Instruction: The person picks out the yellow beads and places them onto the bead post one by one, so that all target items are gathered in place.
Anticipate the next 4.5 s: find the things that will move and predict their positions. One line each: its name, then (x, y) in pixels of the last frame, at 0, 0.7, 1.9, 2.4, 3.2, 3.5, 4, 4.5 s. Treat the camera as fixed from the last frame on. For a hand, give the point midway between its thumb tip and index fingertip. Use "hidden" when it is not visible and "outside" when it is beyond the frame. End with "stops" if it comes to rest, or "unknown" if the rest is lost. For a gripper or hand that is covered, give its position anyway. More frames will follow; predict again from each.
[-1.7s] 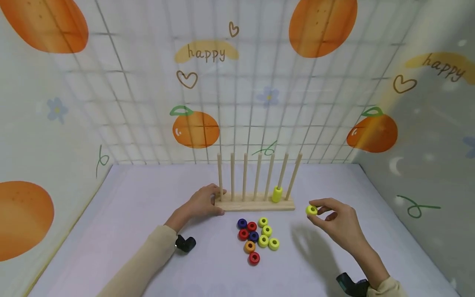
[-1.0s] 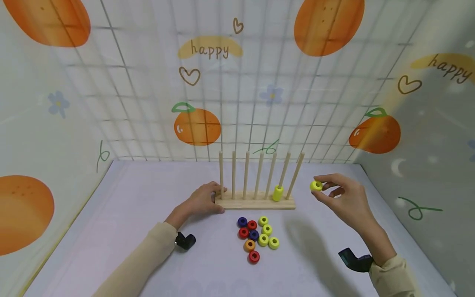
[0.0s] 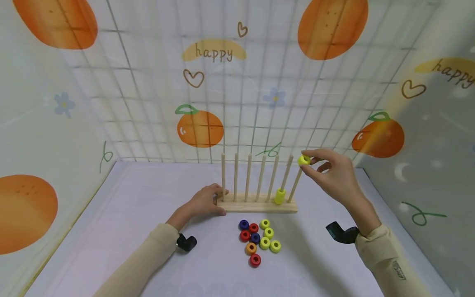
yellow bead: (304, 161) (294, 155) (283, 190) stops
right hand: (300, 160) (289, 155) (303, 176) (303, 194) (299, 221) (294, 226) (281, 237) (272, 247)

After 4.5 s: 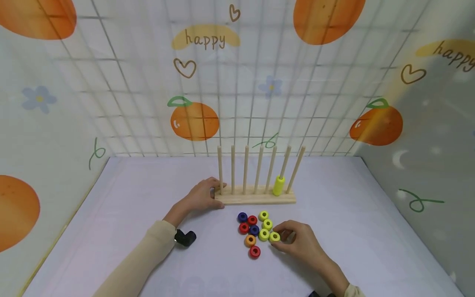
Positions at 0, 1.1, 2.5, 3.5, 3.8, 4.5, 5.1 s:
yellow bead: (275, 238) (277, 236) (292, 229) (310, 199) (312, 189) (310, 166) (295, 148)
right hand: (271, 237) (273, 236) (289, 228) (306, 199) (309, 189) (306, 166) (291, 148)

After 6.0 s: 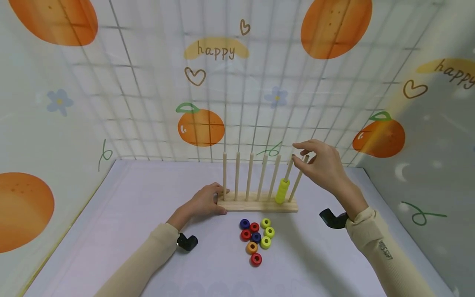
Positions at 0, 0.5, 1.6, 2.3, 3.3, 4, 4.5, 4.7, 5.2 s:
right hand: (291, 152) (295, 154) (306, 174) (307, 196) (292, 218) (278, 231) (271, 233) stops

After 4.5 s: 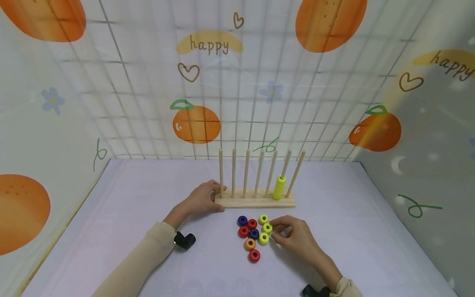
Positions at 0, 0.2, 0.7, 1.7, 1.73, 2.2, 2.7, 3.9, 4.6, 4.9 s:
yellow bead: (267, 229) (266, 229) (265, 230) (265, 230) (265, 230) (271, 229) (280, 225) (296, 206) (301, 189) (302, 182)
right hand: (269, 229) (267, 229) (265, 229) (261, 229) (261, 229) (267, 229) (276, 225) (293, 206) (298, 189) (298, 183)

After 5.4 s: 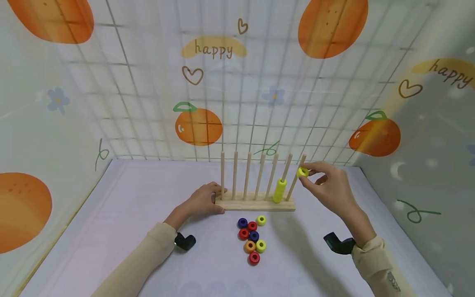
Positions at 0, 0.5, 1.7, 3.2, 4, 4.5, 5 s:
yellow bead: (303, 172) (298, 164) (283, 178) stops
right hand: (299, 173) (294, 164) (289, 153) (293, 197) (282, 224) (270, 233) (261, 243)

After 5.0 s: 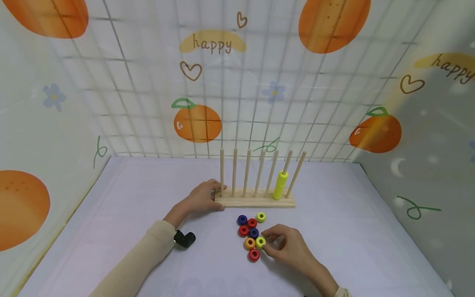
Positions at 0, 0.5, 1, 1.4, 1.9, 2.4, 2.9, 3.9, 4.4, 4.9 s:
yellow bead: (260, 243) (260, 242) (264, 241) (271, 237) (285, 227) (295, 215) (303, 197) (306, 162) (297, 154) (294, 149)
right hand: (261, 241) (258, 242) (261, 241) (270, 237) (284, 226) (292, 215) (301, 197) (305, 162) (295, 154) (292, 149)

